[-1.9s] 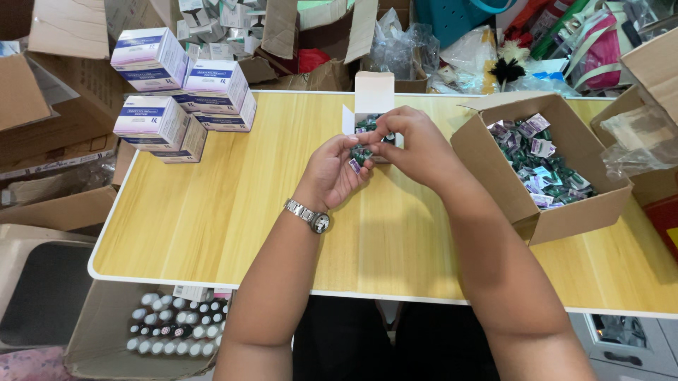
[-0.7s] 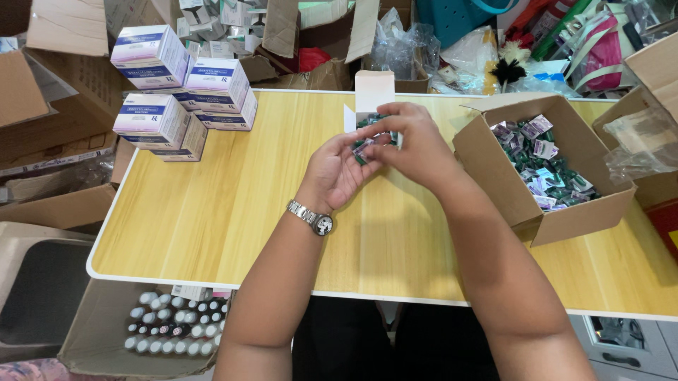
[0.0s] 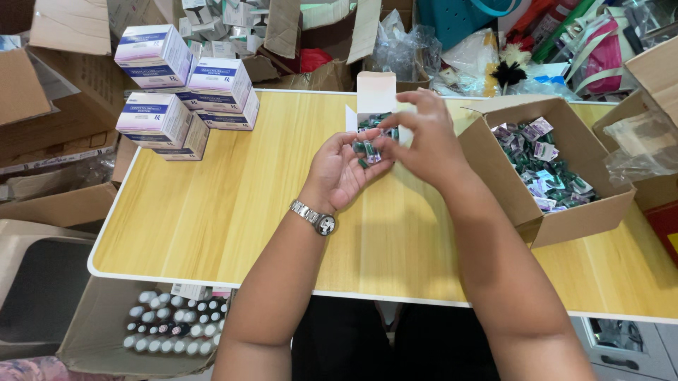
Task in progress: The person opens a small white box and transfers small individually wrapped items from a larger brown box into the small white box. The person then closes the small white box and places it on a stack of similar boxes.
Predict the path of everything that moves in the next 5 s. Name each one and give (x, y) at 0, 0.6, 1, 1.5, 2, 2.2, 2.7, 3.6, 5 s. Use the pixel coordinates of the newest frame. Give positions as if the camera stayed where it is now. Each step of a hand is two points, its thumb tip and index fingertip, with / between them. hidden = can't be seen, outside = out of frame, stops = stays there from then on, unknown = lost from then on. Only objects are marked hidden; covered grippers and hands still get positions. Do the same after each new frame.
handful of green wrapped items: (366, 151) (363, 153) (363, 157) (361, 159) (362, 165) (361, 163) hidden hidden hidden
few green and purple wrapped items: hidden hidden hidden hidden hidden hidden hidden (533, 140) (403, 144)
left hand: (353, 134)/(377, 135) (349, 133)/(378, 133) (349, 134)/(381, 136) (345, 131)/(380, 137) (337, 123)/(378, 137) (335, 120)/(378, 136) (346, 126)/(324, 114) (402, 189)/(349, 105) (376, 150)/(382, 144)
right hand: (380, 144)/(387, 128) (382, 139)/(383, 122) (383, 133)/(385, 106) (381, 133)/(389, 107) (378, 132)/(377, 113) (376, 159)/(372, 138) (376, 132)/(376, 115) (524, 146)/(525, 152) (397, 136)/(395, 143)

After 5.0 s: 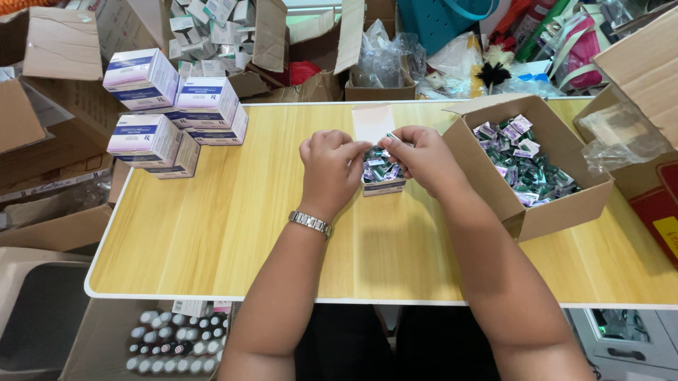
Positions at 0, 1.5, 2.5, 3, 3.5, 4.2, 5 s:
handful of green wrapped items: hidden hidden (433, 143) (405, 159) (400, 165) (424, 137) (426, 135)
left hand: (363, 155)/(368, 149) (360, 154)/(362, 147) (394, 169)/(388, 147) (394, 173)/(394, 163) (382, 163)/(382, 154) (374, 156)/(367, 154) (370, 220)/(366, 211)
right hand: (383, 141)/(382, 147) (475, 122)/(469, 108) (428, 131)/(422, 126) (409, 142)/(403, 141) (404, 148)/(400, 145) (419, 135)/(416, 134) (408, 126)/(408, 126)

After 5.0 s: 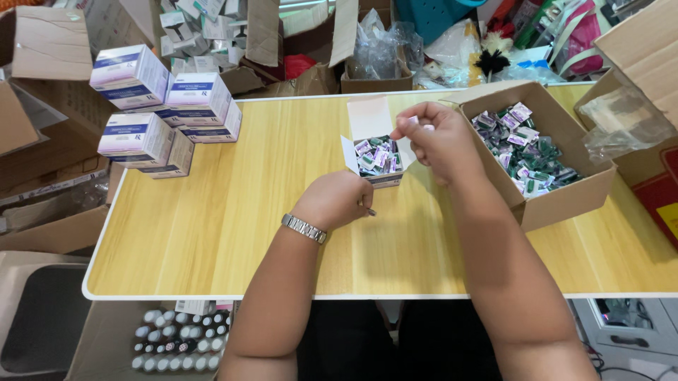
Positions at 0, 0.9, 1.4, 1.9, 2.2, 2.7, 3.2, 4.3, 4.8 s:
small white box with purple print: (377, 160) (377, 160) (377, 160) (377, 160) (377, 160) (374, 162) (368, 160) (374, 205) (380, 220)
handful of green wrapped items: (422, 127) hidden hidden (394, 137) (419, 135) hidden hidden hidden hidden
left hand: (367, 216)/(363, 207) (359, 149)/(353, 130) (352, 140)/(348, 138) (354, 145)/(348, 142) (341, 138)/(321, 128) (374, 185)/(344, 128) (367, 182)/(329, 126) (369, 222)/(344, 189) (375, 239)/(351, 205)
right hand: (403, 118)/(403, 119) (407, 113)/(396, 112) (385, 122)/(378, 124) (385, 131)/(380, 116) (416, 115)/(411, 106) (522, 116)/(532, 106) (393, 177)/(405, 173) (414, 178)/(414, 160) (391, 199)/(409, 166)

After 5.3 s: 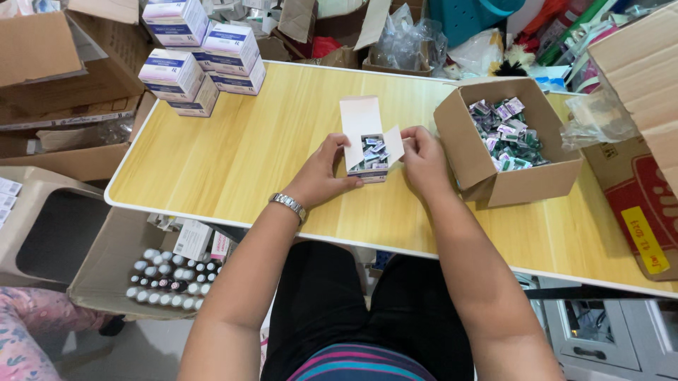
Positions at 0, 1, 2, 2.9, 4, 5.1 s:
left hand: (360, 185)/(349, 146) (362, 185)/(355, 155) (357, 185)/(350, 170) stops
right hand: (403, 137)/(400, 135) (372, 160)/(402, 106) (364, 157)/(368, 154) (368, 169)/(367, 161) (359, 177)/(356, 168) (356, 169)/(360, 167)

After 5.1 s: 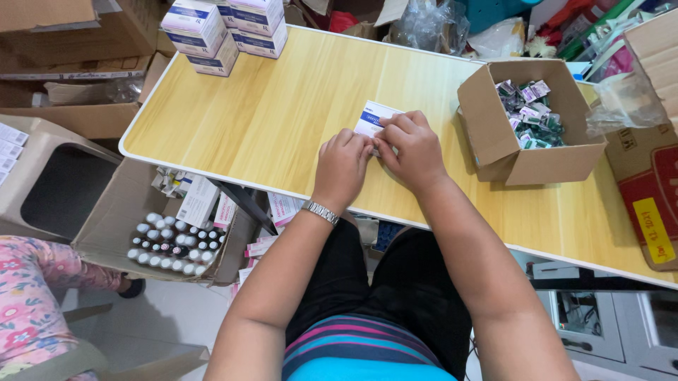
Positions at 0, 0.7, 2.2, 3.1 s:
small white box with purple print: (378, 125) (382, 130) (265, 60) (265, 60)
left hand: (371, 147)/(369, 145) (314, 167)/(309, 169) (201, 183)/(201, 172) (251, 192)/(249, 190)
right hand: (377, 141)/(381, 139) (373, 147)/(389, 112) (233, 162)/(234, 163) (454, 104)/(460, 94)

